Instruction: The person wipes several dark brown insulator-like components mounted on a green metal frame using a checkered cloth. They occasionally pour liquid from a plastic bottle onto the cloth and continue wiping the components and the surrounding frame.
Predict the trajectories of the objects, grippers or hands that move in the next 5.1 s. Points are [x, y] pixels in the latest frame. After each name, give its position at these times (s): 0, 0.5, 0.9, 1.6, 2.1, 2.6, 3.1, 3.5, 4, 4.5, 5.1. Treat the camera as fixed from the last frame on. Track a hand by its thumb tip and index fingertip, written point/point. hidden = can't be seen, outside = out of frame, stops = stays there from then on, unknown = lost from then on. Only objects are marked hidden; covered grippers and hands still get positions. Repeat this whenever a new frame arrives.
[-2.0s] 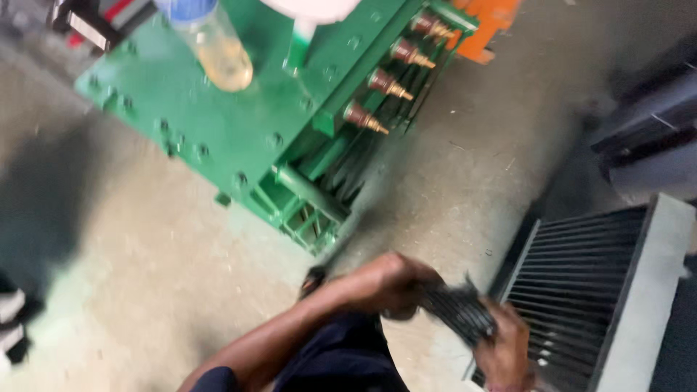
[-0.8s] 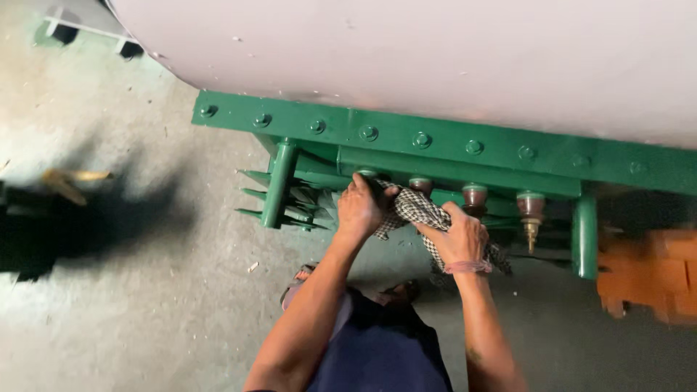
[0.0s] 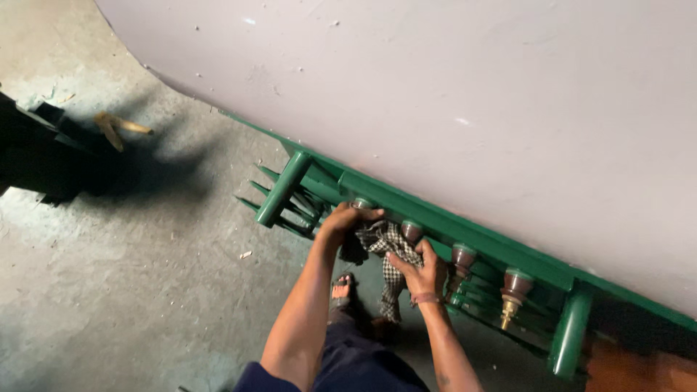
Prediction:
black-and-white checkered cloth: [387, 245] [381, 257] [389, 267] [376, 255] [379, 252] [375, 280] [379, 265] [375, 268] [360, 281] [372, 271] [397, 302]
left hand: [387, 212]/[370, 201] [358, 219]/[355, 218] [371, 228]/[350, 203] [366, 213]/[382, 211] [364, 205]/[377, 209] [362, 232]/[349, 206] [371, 217]/[357, 210] [378, 218]/[363, 215] [345, 255]/[352, 258] [376, 230]/[383, 220] [344, 260]/[349, 226]
right hand: [391, 256]/[419, 258] [381, 273]/[405, 270] [392, 282]/[410, 276] [388, 266]/[414, 269] [381, 271]/[406, 266] [376, 323]/[390, 290] [376, 309]/[383, 284] [367, 308]/[371, 285] [368, 336]/[377, 299] [369, 318]/[370, 291] [441, 359]/[452, 320]

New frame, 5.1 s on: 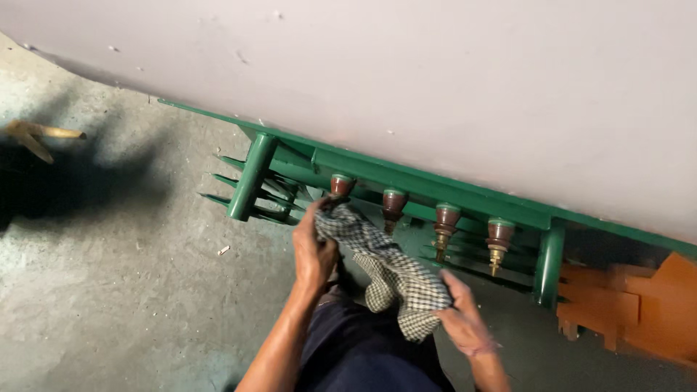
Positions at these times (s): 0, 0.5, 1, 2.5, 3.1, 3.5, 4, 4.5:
black-and-white checkered cloth: [387, 267] [417, 238] [395, 237] [420, 258] [408, 237] [400, 233] [398, 240] [397, 239]
left hand: [327, 236]/[327, 201] [376, 196]/[364, 186] [375, 189]/[365, 183] [381, 214]/[364, 195] [392, 191]/[389, 187] [403, 188]/[405, 185] [393, 188]/[397, 184] [406, 199]/[400, 194]
right hand: [435, 311]/[439, 272] [465, 280]/[467, 267] [433, 273]/[436, 263] [442, 303]/[439, 291] [435, 278]/[431, 257] [429, 270]/[421, 255] [431, 278]/[426, 261] [419, 295]/[415, 281]

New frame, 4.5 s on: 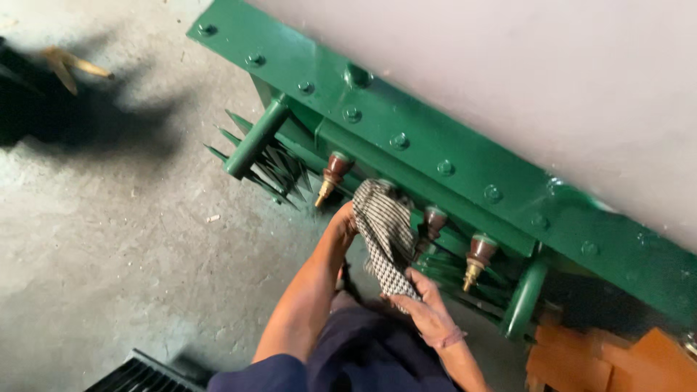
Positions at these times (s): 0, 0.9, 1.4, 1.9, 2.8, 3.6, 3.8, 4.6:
black-and-white checkered cloth: [386, 234] [373, 297] [460, 277] [440, 260] [450, 258] [439, 258] [423, 251] [436, 299]
left hand: [403, 198]/[399, 192] [346, 263]/[337, 240] [418, 219]/[408, 207] [414, 204]/[405, 198] [430, 221]/[418, 208] [413, 208]/[405, 201] [430, 205]/[425, 206] [406, 269]/[405, 242]
right hand: [393, 294]/[393, 280] [447, 368]/[441, 338] [492, 327]/[511, 328] [468, 312]/[479, 306] [482, 305]/[474, 296] [459, 305]/[459, 301] [443, 297]/[435, 286] [482, 349]/[469, 329]

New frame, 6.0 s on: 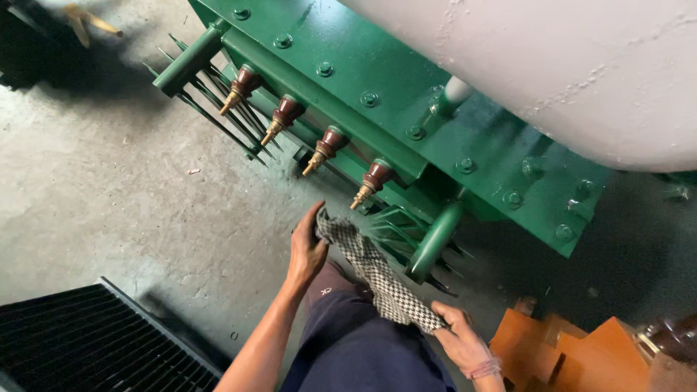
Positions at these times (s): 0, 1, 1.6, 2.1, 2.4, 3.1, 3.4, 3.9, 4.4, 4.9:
black-and-white checkered cloth: [374, 272] [388, 239] [372, 247] [389, 230] [368, 237] [378, 251] [368, 227] [373, 223] [372, 229] [348, 222]
left hand: [321, 240]/[323, 199] [387, 180]/[382, 173] [336, 226]/[341, 201] [376, 166]/[404, 176] [394, 192]/[390, 189] [391, 183]/[381, 172] [391, 180]/[392, 177] [383, 190]/[375, 182] [379, 191]/[382, 192] [369, 190]/[378, 180]
right hand: [433, 324]/[434, 303] [412, 294]/[414, 277] [393, 308]/[390, 293] [402, 288]/[401, 282] [381, 279]/[381, 274] [391, 267]/[385, 262] [387, 275]/[377, 268] [392, 261]/[380, 253] [395, 276]/[381, 267] [358, 270]/[355, 267]

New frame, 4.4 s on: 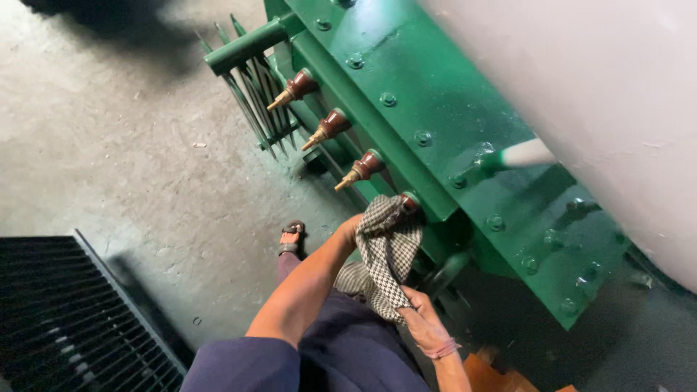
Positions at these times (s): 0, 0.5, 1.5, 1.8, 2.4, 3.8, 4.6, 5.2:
black-and-white checkered cloth: [384, 256] [364, 244] [369, 248] [360, 263] [379, 254] [329, 266] [276, 216] [199, 219]
left hand: [402, 222]/[403, 222] [391, 217]/[400, 209] [399, 206]/[394, 209] [375, 238]/[375, 223] [381, 221]/[374, 196] [315, 229]/[324, 222] [226, 248]/[239, 223] [177, 218]/[184, 197]
right hand: [396, 306]/[384, 295] [364, 293]/[361, 289] [369, 304]/[361, 291] [349, 306]/[351, 305] [358, 304]/[354, 296] [364, 316]/[367, 314] [307, 227]/[314, 221] [272, 173]/[275, 165]

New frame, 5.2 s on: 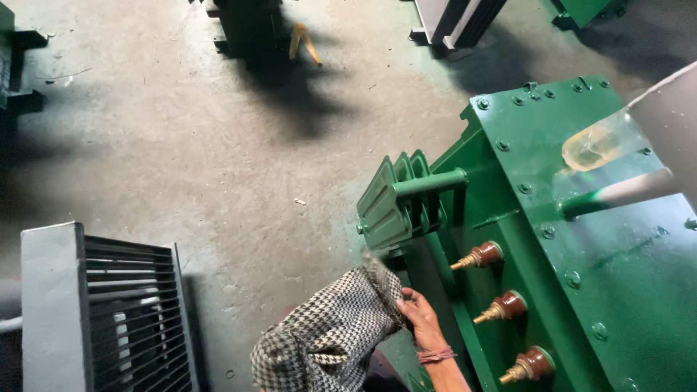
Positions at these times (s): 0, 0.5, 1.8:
black-and-white checkered cloth: [329, 330] [312, 267] [344, 267]
left hand: [328, 341]/[337, 316] [273, 264]/[287, 247] [347, 287]/[362, 265]
right hand: [400, 301]/[399, 287] [395, 258]/[399, 244] [489, 196]/[555, 195]

